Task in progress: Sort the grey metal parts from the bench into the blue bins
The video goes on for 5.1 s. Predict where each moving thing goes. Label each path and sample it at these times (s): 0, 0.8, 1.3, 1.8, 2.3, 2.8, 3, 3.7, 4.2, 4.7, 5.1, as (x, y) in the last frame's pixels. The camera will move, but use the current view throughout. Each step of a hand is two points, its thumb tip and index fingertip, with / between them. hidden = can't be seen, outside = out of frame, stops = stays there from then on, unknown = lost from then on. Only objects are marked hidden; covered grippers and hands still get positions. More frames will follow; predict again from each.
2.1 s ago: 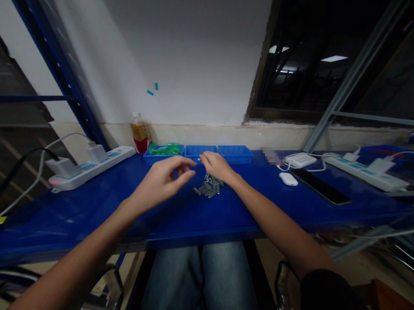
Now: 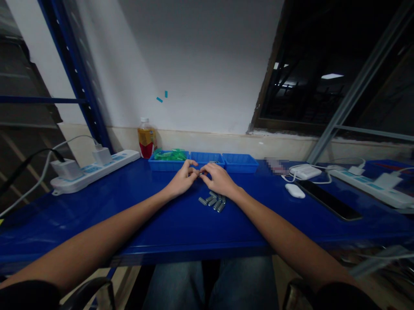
small grey metal part: (198, 172) (200, 170) (201, 169) (201, 168) (203, 168) (201, 168) (207, 163) (231, 157) hidden hidden hidden
small grey metal part: hidden hidden hidden hidden hidden hidden hidden hidden (207, 189) (202, 175) (201, 175)
left hand: (199, 171)/(197, 167) (199, 170)/(198, 178) (200, 174)/(202, 169) (201, 169)/(202, 174) (203, 174)/(203, 166) (199, 169)/(199, 177) (202, 178)/(206, 178) (206, 188)/(211, 186) (205, 191)/(207, 189) (200, 175)/(199, 179) (199, 174)/(200, 179)
right hand: (201, 176)/(201, 175) (202, 174)/(199, 170) (202, 169)/(204, 175) (203, 172)/(201, 170) (204, 167)/(205, 175) (202, 172)/(200, 171) (210, 164)/(209, 165) (229, 157)/(230, 160) (211, 163)/(212, 165) (205, 176)/(204, 177) (205, 176)/(202, 177)

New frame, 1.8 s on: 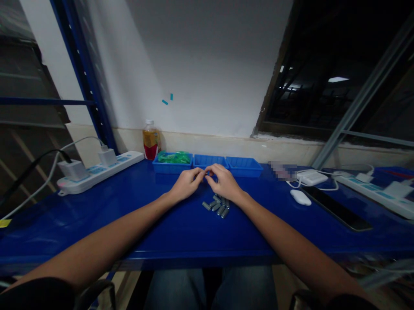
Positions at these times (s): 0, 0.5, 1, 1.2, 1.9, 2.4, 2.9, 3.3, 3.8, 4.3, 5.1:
small grey metal part: (205, 172) (207, 172) (205, 173) (211, 167) (235, 162) hidden hidden hidden hidden hidden hidden
small grey metal part: hidden hidden hidden hidden hidden (211, 194) (205, 179) (205, 179) (206, 179) (205, 179) hidden
left hand: (205, 173)/(206, 178) (207, 178)/(208, 170) (203, 173)/(203, 181) (206, 182)/(210, 183) (209, 192)/(214, 190) (209, 195)/(211, 194) (204, 179)/(203, 183) (203, 178)/(204, 183) (204, 180)/(205, 179) (205, 177)/(205, 182) (205, 183)/(207, 182)
right hand: (207, 176)/(205, 174) (208, 171)/(209, 179) (206, 176)/(204, 175) (214, 168)/(213, 169) (233, 161)/(234, 164) (216, 167)/(216, 169) (209, 180)/(207, 181) (208, 181)/(206, 181) (209, 180)/(206, 182) (208, 179)/(208, 179) (220, 169)/(221, 171)

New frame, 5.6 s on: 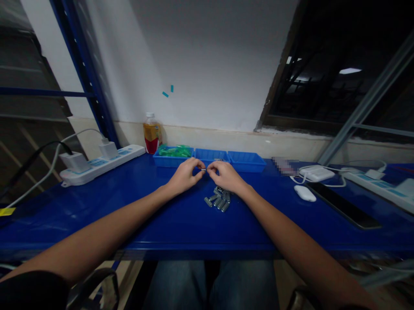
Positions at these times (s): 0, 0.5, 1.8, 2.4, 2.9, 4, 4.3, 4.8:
small grey metal part: (206, 170) (206, 168) (206, 166) (206, 165) (224, 154) hidden hidden hidden
left hand: (203, 172)/(204, 170) (204, 170)/(205, 168) (205, 168)/(206, 169) (205, 168)/(205, 169) (212, 184)/(217, 183) (205, 168)/(197, 163) (206, 167)/(201, 165) (205, 164)/(204, 160)
right hand: (209, 171)/(207, 174) (208, 171)/(206, 171) (207, 170)/(206, 170) (208, 167)/(207, 169) (225, 156)/(226, 158) (204, 171)/(201, 169) (205, 171)/(203, 169) (206, 165)/(204, 162)

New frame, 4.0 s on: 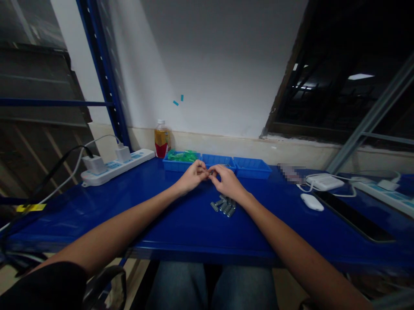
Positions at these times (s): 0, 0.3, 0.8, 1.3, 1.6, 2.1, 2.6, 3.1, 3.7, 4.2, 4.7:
small grey metal part: (208, 173) (211, 172) (213, 169) (212, 167) (211, 169) (211, 168) (210, 170) (248, 160) hidden hidden hidden
small grey metal part: hidden hidden hidden hidden hidden hidden hidden hidden (208, 174) (212, 173) (248, 161)
left hand: (212, 173)/(204, 168) (213, 173)/(208, 170) (212, 170)/(211, 166) (212, 169)/(212, 166) (212, 169)/(211, 167) (212, 173)/(213, 167) (212, 170)/(212, 176) (219, 195)/(224, 194) (210, 173)/(206, 172) (214, 177)/(211, 172) (217, 186)/(225, 183)
right hand: (211, 176)/(208, 174) (212, 176)/(210, 174) (213, 170)/(211, 168) (212, 170)/(211, 169) (210, 171)/(210, 170) (213, 167)/(212, 175) (214, 172)/(211, 172) (249, 161)/(247, 162) (226, 168)/(226, 166) (213, 174)/(213, 177) (245, 160)/(244, 161)

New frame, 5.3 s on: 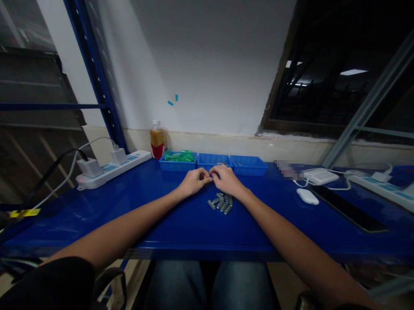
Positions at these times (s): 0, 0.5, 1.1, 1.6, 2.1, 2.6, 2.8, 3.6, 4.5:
small grey metal part: (211, 176) (210, 171) (232, 162) hidden hidden hidden hidden hidden hidden
small grey metal part: hidden hidden (217, 183) (206, 173) (206, 171) (208, 168) (208, 169) (245, 160) hidden
left hand: (212, 179)/(208, 179) (210, 173)/(209, 177) (217, 188)/(219, 187) (209, 176)/(204, 167) (209, 170)/(208, 165) (208, 170)/(207, 172) (208, 171)/(207, 177) (215, 193)/(224, 194) (211, 177)/(209, 172)
right hand: (213, 174)/(210, 176) (212, 172)/(213, 174) (230, 162)/(231, 164) (211, 177)/(205, 173) (210, 174)/(208, 175) (210, 171)/(209, 169) (210, 173)/(208, 172) (244, 160)/(245, 162) (210, 169)/(210, 173)

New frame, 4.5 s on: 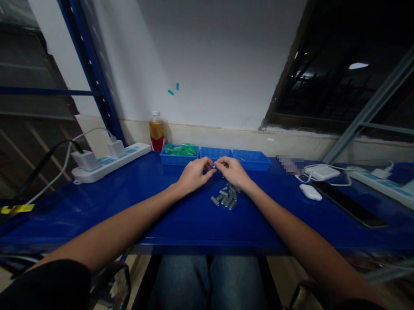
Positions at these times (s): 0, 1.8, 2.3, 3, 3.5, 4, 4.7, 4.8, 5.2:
small grey metal part: (214, 165) (223, 159) (224, 157) (217, 161) (214, 161) (221, 157) (248, 156) hidden hidden
right hand: (214, 163)/(214, 168) (224, 159)/(223, 160) (226, 157)/(225, 159) (219, 159)/(217, 166) (217, 165)/(214, 160) (225, 158)/(223, 161) (248, 156)/(247, 159) (247, 155)/(245, 158) (232, 155)/(229, 157)

